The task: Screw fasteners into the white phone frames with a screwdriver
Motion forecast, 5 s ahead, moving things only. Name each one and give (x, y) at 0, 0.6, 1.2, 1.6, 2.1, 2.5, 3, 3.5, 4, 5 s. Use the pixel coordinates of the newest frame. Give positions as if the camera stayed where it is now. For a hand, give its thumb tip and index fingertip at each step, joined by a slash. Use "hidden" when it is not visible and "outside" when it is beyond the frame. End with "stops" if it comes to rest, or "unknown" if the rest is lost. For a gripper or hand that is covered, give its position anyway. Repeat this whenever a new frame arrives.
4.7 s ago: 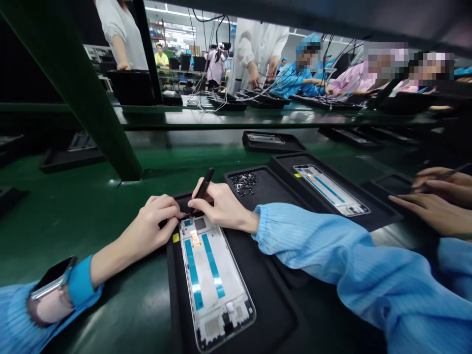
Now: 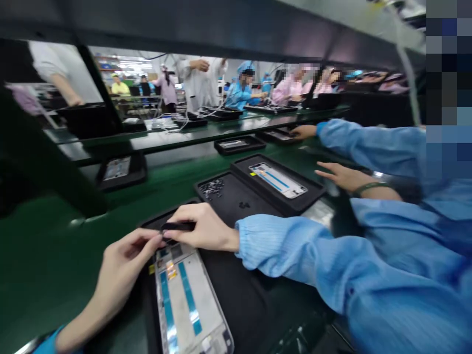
black pen-shaped screwdriver: (178, 226) (177, 223) (179, 241) (175, 251) (171, 232) (169, 231) (189, 210) (178, 226) (172, 234) (175, 222)
right hand: (161, 236)/(159, 236) (175, 233)/(171, 238) (175, 250)/(173, 254) (176, 255)/(174, 254) (174, 250)/(174, 252) (174, 250)/(172, 252) (172, 199)/(178, 230) (162, 247)/(168, 242) (161, 252)/(166, 250) (162, 239)/(169, 238)

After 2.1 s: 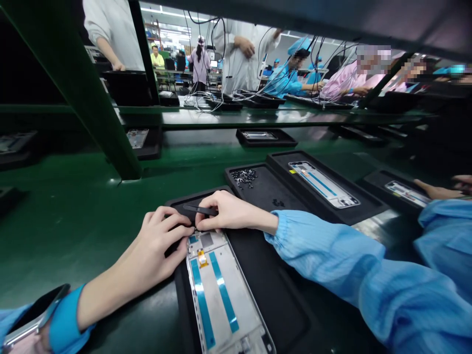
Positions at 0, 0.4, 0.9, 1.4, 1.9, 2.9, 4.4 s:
black pen-shaped screwdriver: (200, 209) (198, 208) (225, 192) (210, 206) (204, 212) (208, 200) (265, 205)
right hand: (201, 227)/(200, 229) (201, 227)/(198, 228) (211, 177)/(209, 209) (193, 221)/(199, 218) (192, 226)/(197, 225) (193, 214)/(199, 214) (244, 218)/(244, 221)

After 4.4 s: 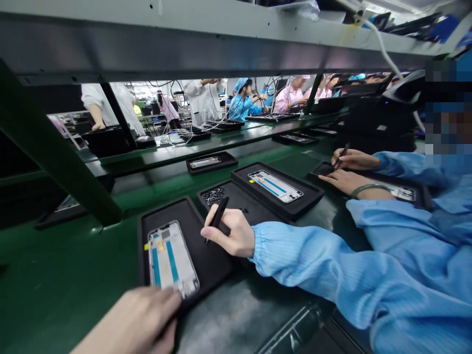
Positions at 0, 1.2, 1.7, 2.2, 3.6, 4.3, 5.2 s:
black tray with white phone frame: hidden (138, 183) (128, 189) stops
black tray with white phone frame: (210, 162) (202, 166) (152, 301) (182, 296) (193, 281) stops
black pen-shaped screwdriver: (217, 217) hidden (233, 353) hidden (221, 192) (223, 202) (229, 204)
right hand: (199, 232)/(205, 235) (182, 180)/(183, 175) (231, 334)/(223, 326) (221, 195)/(217, 196) (215, 201)/(212, 201) (215, 219)/(212, 216) (233, 208)/(228, 204)

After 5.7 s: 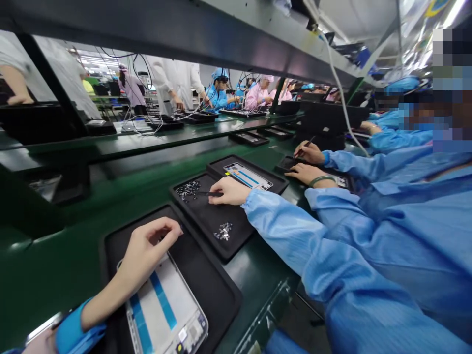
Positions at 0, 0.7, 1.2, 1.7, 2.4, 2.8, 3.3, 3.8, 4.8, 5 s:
black pen-shaped screwdriver: (208, 194) (206, 183) (189, 190) (198, 182) (196, 207) (190, 221) (189, 227) (197, 206) (197, 208) (197, 222)
right hand: (211, 201)/(212, 203) (201, 189)/(200, 190) (190, 195)/(189, 194) (189, 197)/(190, 200) (187, 220)/(180, 221) (191, 221)/(181, 222) (193, 226)/(182, 227) (179, 230)/(178, 225) (181, 226)/(182, 223) (187, 225)/(180, 224)

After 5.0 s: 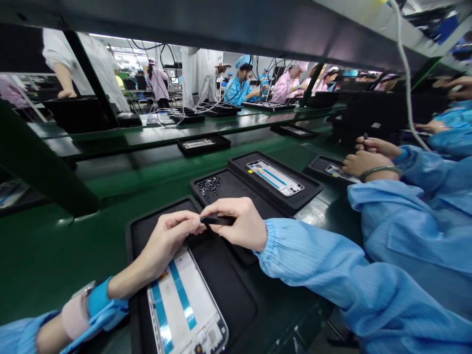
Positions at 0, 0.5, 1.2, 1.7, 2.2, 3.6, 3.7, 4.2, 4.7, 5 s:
black pen-shaped screwdriver: (218, 220) (218, 220) (217, 210) (163, 245) (161, 234) (168, 233) (166, 234) (166, 243) (166, 241) (163, 245)
left hand: (203, 223)/(204, 226) (199, 227)/(204, 226) (202, 225)/(203, 225) (155, 253)/(158, 258) (149, 246)/(160, 244) (147, 258)/(156, 246) stops
right hand: (208, 222)/(200, 219) (209, 222)/(199, 217) (204, 220)/(201, 220) (168, 243)/(156, 247) (159, 240)/(155, 241) (163, 241)/(162, 242) (164, 241)/(162, 243) (168, 246)/(164, 244) stops

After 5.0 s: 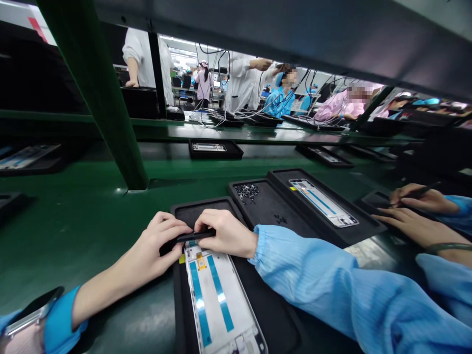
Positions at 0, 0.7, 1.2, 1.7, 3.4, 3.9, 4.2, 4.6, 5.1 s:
black tray with white phone frame: (226, 290) (226, 290) (226, 290) (226, 290) hidden (194, 196) (168, 168) (175, 155) (175, 155)
black tray with white phone frame: (215, 148) (215, 148) (215, 148) (215, 148) hidden (195, 135) (205, 145) (161, 305) (204, 297)
black pen-shaped screwdriver: (196, 235) (197, 213) (202, 209) (207, 205) hidden hidden hidden hidden hidden
left hand: (182, 241)/(193, 233) (182, 240)/(195, 239) (179, 242)/(193, 242) (177, 236)/(186, 241) unknown
right hand: (201, 239)/(198, 236) (199, 232)/(196, 232) (195, 224)/(196, 227) (189, 220)/(198, 216) unknown

